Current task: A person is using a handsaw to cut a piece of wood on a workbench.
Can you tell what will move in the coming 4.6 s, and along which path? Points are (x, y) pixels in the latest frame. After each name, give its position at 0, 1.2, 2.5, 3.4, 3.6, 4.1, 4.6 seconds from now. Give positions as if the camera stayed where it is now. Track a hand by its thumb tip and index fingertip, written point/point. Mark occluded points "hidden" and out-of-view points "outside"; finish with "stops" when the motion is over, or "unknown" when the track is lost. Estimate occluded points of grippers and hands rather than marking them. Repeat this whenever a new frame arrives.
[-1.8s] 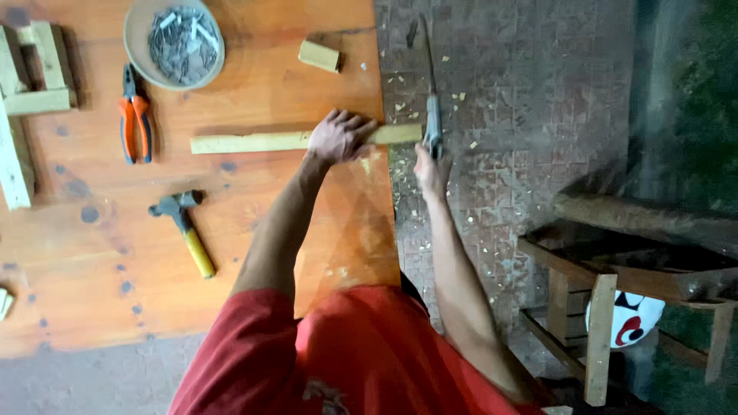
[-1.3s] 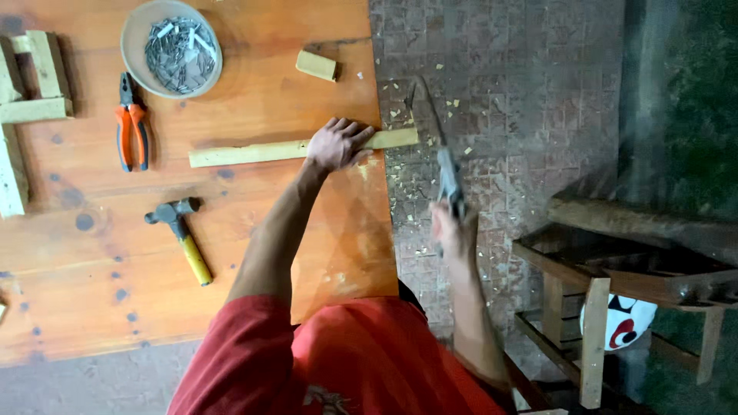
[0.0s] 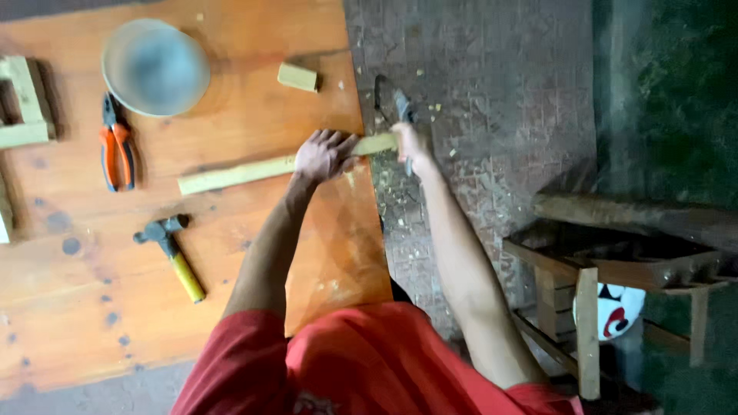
hacksaw with grey handle: (402, 108) (409, 114) (414, 124) (408, 116) (410, 104) (430, 165) (440, 109)
left hand: (357, 163)/(356, 139) (355, 151)/(353, 127) (357, 151)/(355, 128) (359, 149)/(355, 128) (355, 145)/(353, 121) (355, 146)/(352, 125) (350, 136)/(346, 116)
right hand: (393, 121)/(401, 137) (399, 146)/(406, 171) (399, 167)/(403, 189) (396, 163)/(403, 177) (399, 147)/(405, 164) (451, 205)/(436, 235) (471, 127)/(461, 173)

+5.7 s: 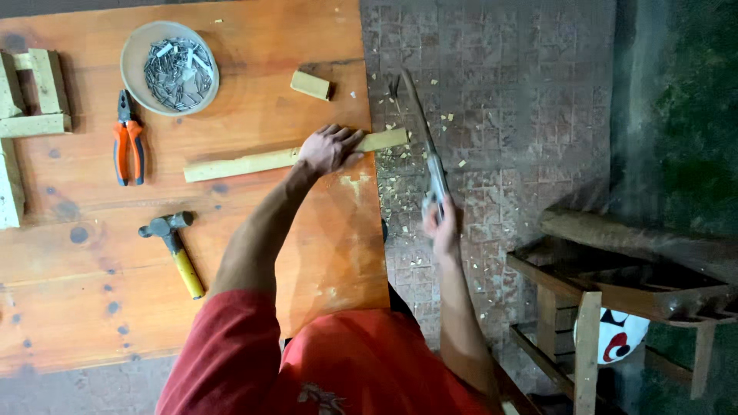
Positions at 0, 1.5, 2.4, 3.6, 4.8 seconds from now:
hacksaw with grey handle: (432, 156) (435, 148) (434, 171) (432, 139) (430, 169)
left hand: (364, 154)/(362, 133) (363, 150)/(362, 128) (359, 150)/(363, 127) (361, 145)/(363, 123) (362, 160)/(335, 145)
right hand: (451, 189)/(434, 225) (455, 172)/(436, 216) (452, 213)/(432, 245) (446, 170)/(431, 206) (446, 200)/(428, 235)

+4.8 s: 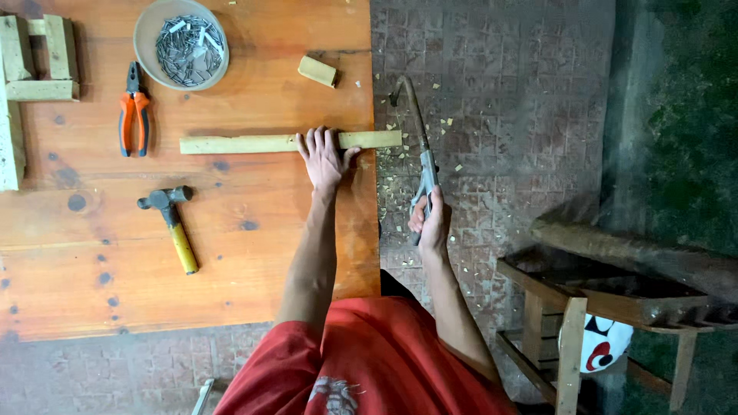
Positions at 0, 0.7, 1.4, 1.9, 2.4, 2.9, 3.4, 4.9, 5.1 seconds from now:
hacksaw with grey handle: (426, 157) (422, 152) (428, 151) (419, 127) (430, 141) (407, 100) (418, 123) (428, 154) (416, 116)
right hand: (439, 187)/(420, 221) (438, 184)/(414, 216) (445, 179)/(425, 217) (430, 154)/(410, 186) (451, 166)/(433, 205) (417, 108)/(404, 145) (435, 134)/(418, 172) (440, 186)/(420, 218) (423, 143)/(407, 170)

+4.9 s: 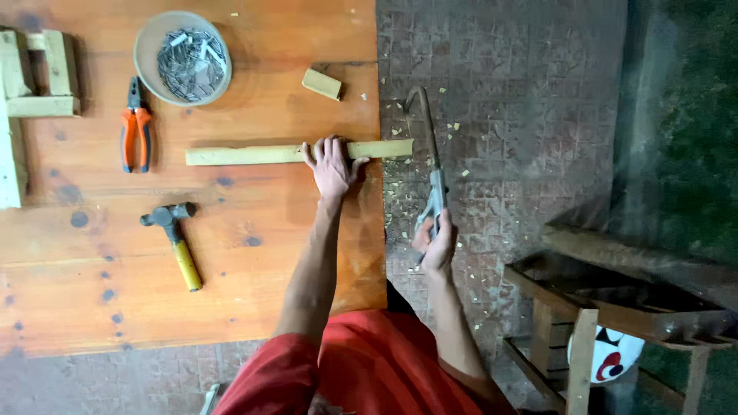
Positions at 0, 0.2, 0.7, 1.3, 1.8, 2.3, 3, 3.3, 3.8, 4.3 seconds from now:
hacksaw with grey handle: (437, 173) (425, 132) (452, 146) (435, 132) (442, 176) (440, 190) (441, 196) (436, 139) (437, 136) (447, 157)
long wooden strip: (299, 153) (296, 153) (299, 152) (300, 151) (299, 153) (299, 150) (299, 150) (299, 145) (300, 148) (310, 138)
right hand: (449, 207)/(427, 239) (432, 160)/(414, 187) (467, 173)/(438, 198) (448, 161)/(425, 188) (462, 206)/(433, 240) (452, 231)/(428, 260) (452, 240)/(427, 268) (443, 167)/(420, 194) (449, 164)/(426, 190) (455, 187)/(430, 211)

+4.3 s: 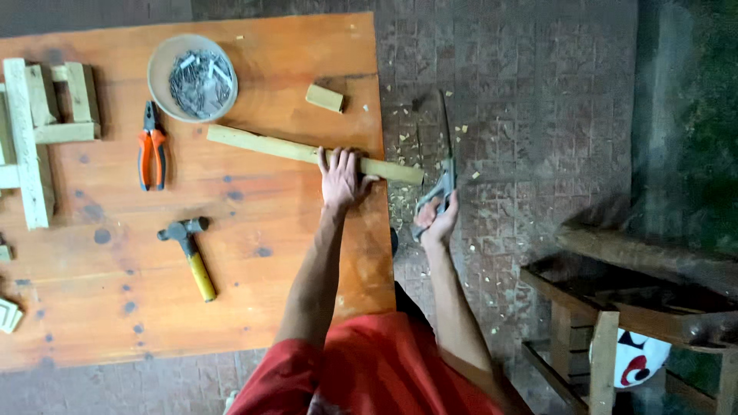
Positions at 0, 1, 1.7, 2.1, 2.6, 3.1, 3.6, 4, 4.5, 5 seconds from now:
hacksaw with grey handle: (449, 164) (427, 145) (434, 181) (427, 146) (428, 156) (433, 186) (444, 185) (435, 160) (428, 156) (440, 187)
long wooden strip: (314, 154) (301, 165) stops
left hand: (372, 181)/(358, 157) (364, 169)/(345, 152) (365, 171)/(346, 152) (363, 170)/(344, 152) (366, 171)/(347, 152) (360, 163)/(337, 148) (364, 172)/(346, 155) stops
right hand: (460, 192)/(435, 218) (439, 175)/(419, 204) (443, 219)/(425, 249) (436, 176)/(417, 206) (437, 187)/(420, 214) (449, 229)/(431, 257) (464, 208)/(447, 251) (451, 192)/(431, 224) (443, 181)/(428, 214) (460, 211)/(438, 251)

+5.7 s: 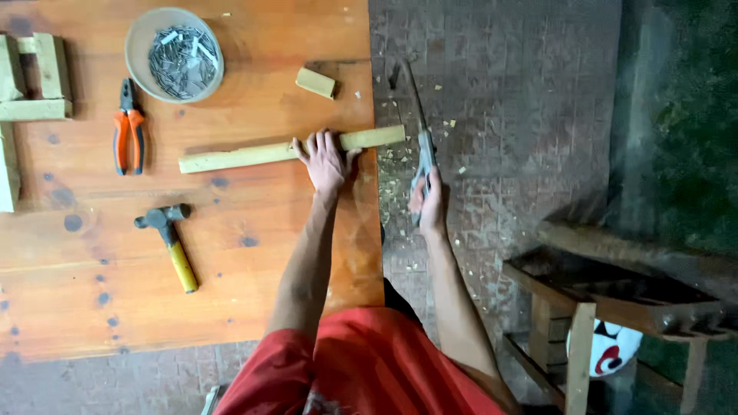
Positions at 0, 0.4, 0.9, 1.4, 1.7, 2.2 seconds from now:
hacksaw with grey handle: (424, 138) (447, 190) (417, 147) (457, 162) (455, 178) (424, 231)
right hand: (437, 168)/(419, 201) (468, 230)/(449, 271) (430, 161)/(417, 191) (473, 191)/(452, 223) (473, 214)/(451, 246) (428, 287)/(432, 317)

